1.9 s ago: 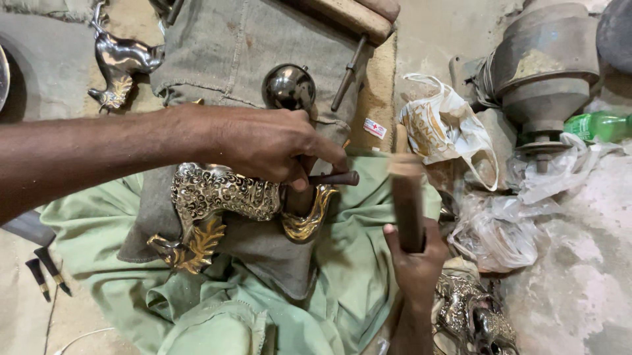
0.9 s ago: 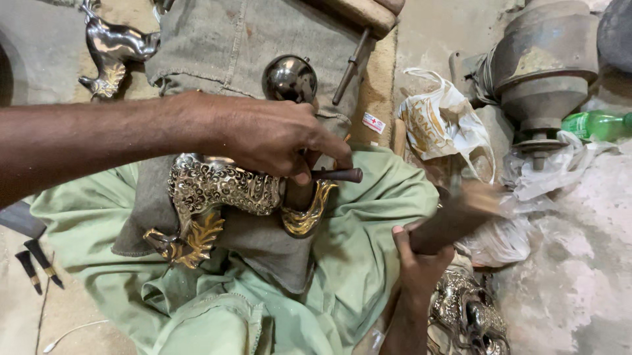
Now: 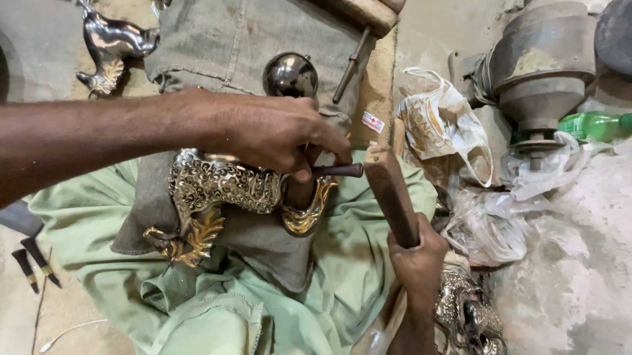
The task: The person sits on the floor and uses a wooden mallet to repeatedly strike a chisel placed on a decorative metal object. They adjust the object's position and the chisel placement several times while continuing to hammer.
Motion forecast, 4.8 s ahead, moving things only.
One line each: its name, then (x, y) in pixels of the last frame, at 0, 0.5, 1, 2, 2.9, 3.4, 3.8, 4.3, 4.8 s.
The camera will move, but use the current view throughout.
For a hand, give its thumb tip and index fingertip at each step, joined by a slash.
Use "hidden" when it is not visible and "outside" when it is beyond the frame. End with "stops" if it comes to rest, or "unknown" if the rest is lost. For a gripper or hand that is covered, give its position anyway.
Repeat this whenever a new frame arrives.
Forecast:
wooden mallet stick: (394, 200) (394, 196) (370, 235) (323, 273) (305, 294) (305, 294) (378, 236) (494, 143) (355, 90)
dark metal chisel: (335, 171) (337, 168) (61, 34) outside (127, 76) (77, 37) (119, 119) (209, 130) (205, 126)
left hand: (308, 182)/(349, 167) (313, 170)/(352, 154) (77, 56)/(70, 13) (4, 154)/outside (154, 50)/(173, 71) (125, 37)/(109, 32) (136, 148)/(143, 117) (203, 156)/(207, 106) (195, 151)/(207, 104)
right hand: (389, 229)/(403, 225) (395, 237)/(404, 228) (365, 263)/(374, 242) (333, 209)/(345, 174) (330, 201)/(343, 178) (340, 213)/(355, 190) (315, 238)/(333, 212) (410, 206)/(433, 181) (384, 171)/(386, 111)

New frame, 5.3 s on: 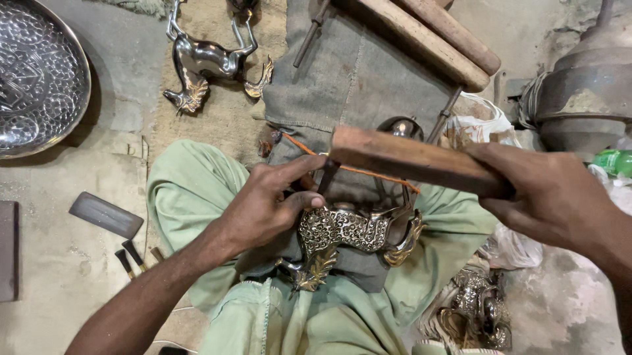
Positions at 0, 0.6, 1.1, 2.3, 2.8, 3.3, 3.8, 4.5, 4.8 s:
wooden mallet stick: (427, 165) (426, 169) (459, 124) (434, 156) (438, 143) (417, 144) (398, 97) (379, 101) (414, 20)
dark metal chisel: (327, 179) (326, 181) (325, 180) (324, 177) (320, 176) (309, 177) (292, 173) (298, 173) (298, 174)
left hand: (320, 201)/(329, 157) (318, 200)/(329, 158) (317, 199)/(330, 156) (318, 197)/(328, 156) (312, 198)/(321, 158) (303, 193)/(307, 153) (296, 197)/(299, 161) stops
right hand: (473, 208)/(465, 150) (479, 213)/(468, 167) (470, 185)/(487, 137) (483, 192)/(484, 148) (488, 184)/(486, 139) (489, 169)/(465, 125) (468, 146)/(453, 84) (456, 101)/(430, 75) (449, 103)/(447, 43)

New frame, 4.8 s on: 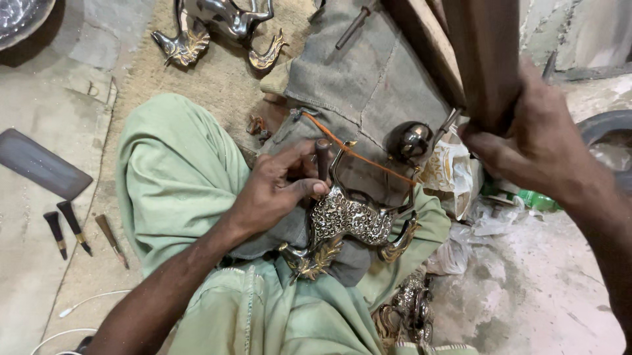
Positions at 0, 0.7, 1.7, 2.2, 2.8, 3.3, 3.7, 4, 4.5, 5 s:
wooden mallet stick: (486, 54) (451, 59) (432, 130) (416, 124) (420, 116) (426, 119) (420, 64) (421, 131) (419, 132) (416, 129)
dark metal chisel: (323, 165) (322, 165) (321, 171) (310, 170) (312, 169) (310, 169) (309, 171) (310, 174) stops
left hand: (323, 187)/(327, 150) (322, 188)/(328, 149) (319, 192)/(326, 157) (315, 190)/(315, 158) (317, 188)/(312, 163) (314, 188)/(311, 163) (314, 190)/(309, 168) (313, 193)/(312, 165) (312, 197)/(312, 165) (312, 197)/(309, 173)
right hand: (474, 130)/(483, 79) (470, 139)/(469, 100) (497, 153)/(474, 110) (497, 151)/(474, 104) (466, 137)/(444, 103) (472, 136)/(456, 105) (474, 141)/(463, 116) (484, 149)/(462, 121) (485, 150)/(465, 119) (481, 139)/(459, 110)

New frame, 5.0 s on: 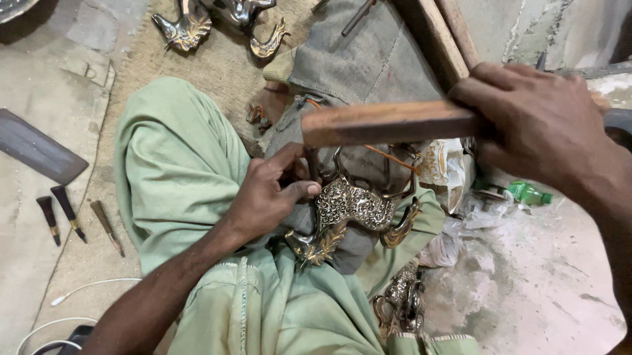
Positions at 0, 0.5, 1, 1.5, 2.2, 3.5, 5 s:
wooden mallet stick: (420, 119) (405, 117) (417, 61) (409, 131) (407, 124) (404, 153) (384, 241)
dark metal chisel: (313, 166) (310, 165) (311, 165) (312, 171) (313, 180) (313, 184) (326, 151)
left hand: (317, 185)/(315, 162) (314, 182)/(313, 160) (313, 184)/(313, 162) (311, 187)/(313, 164) (312, 197)/(316, 179) (298, 194)/(320, 174) (334, 173)/(325, 141)
right hand: (483, 130)/(463, 101) (483, 145)/(472, 125) (483, 146)/(483, 108) (488, 159)/(482, 125) (487, 163)/(486, 123) (481, 161)/(481, 125) (362, 266)/(375, 249)

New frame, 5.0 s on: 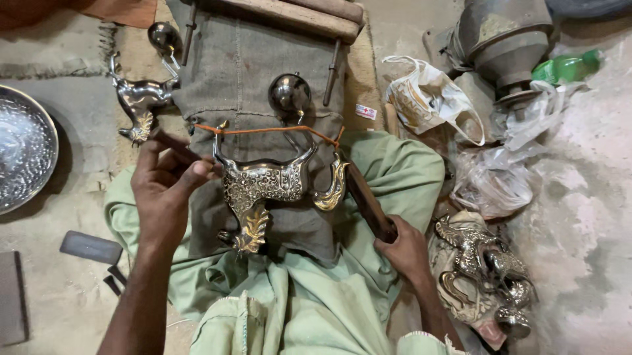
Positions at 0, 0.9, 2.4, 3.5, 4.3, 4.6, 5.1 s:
wooden mallet stick: (371, 205) (379, 144) (359, 262) stops
dark metal chisel: (184, 152) (306, 147) (109, 78) (246, 165) hidden hidden (219, 301)
engraved metal horse figurine: (262, 184) (262, 184) (262, 185) (275, 213) (208, 267) (209, 311) (249, 340)
orange cord: (275, 129) (275, 129) (275, 129) (249, 123) (248, 168) (248, 202) (248, 202)
left hand: (203, 165)/(184, 145) (304, 157)/(315, 130) (121, 72)/(116, 82) (275, 215)/(286, 184) (197, 255)/(223, 220) (201, 331)/(204, 279) (269, 349)/(231, 286)
right hand: (377, 241)/(386, 218) (413, 178)/(408, 138) (316, 222)/(325, 190) (256, 111)/(271, 107) (137, 157)/(144, 115) (188, 91)/(168, 61) (293, 182)/(278, 163)

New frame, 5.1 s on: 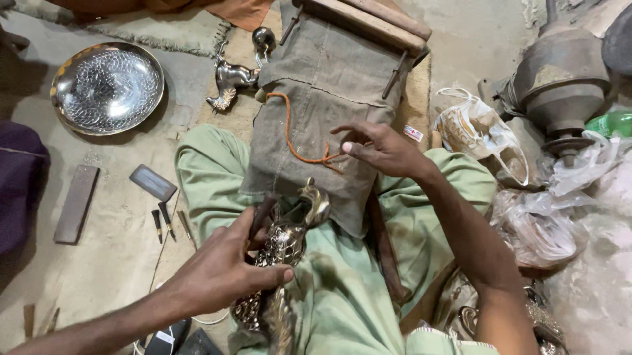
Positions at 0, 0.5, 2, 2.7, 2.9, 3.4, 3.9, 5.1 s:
wooden mallet stick: (383, 247) (383, 247) (383, 247) (397, 227) (445, 199) (409, 202) (392, 175) (410, 165)
dark metal chisel: (260, 218) (278, 184) (254, 165) (312, 184) (322, 186) (324, 190) (326, 183) (327, 180)
engraved metal horse figurine: (276, 256) (302, 218) (309, 236) stops
left hand: (291, 272)/(271, 214) (311, 219)/(284, 199) (263, 184)/(265, 171) (311, 205)/(315, 172) (316, 207)/(329, 175) (303, 212)/(327, 175) (305, 209)/(323, 170) (307, 205)/(324, 167)
right hand: (345, 147)/(335, 132) (373, 183)/(369, 167) unknown

